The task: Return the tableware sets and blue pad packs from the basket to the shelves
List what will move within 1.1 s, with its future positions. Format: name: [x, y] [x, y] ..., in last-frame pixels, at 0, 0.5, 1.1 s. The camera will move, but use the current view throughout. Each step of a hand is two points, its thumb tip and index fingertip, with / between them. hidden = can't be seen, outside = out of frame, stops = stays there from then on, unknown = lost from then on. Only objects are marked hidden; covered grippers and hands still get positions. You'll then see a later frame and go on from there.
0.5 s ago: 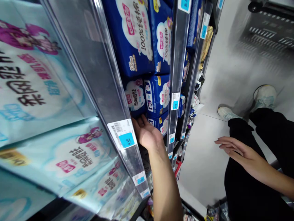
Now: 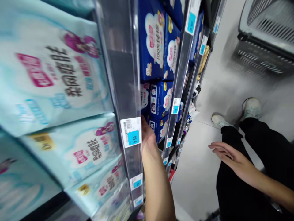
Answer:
right hand: [216, 151]/[210, 146] outside/[234, 192] unknown

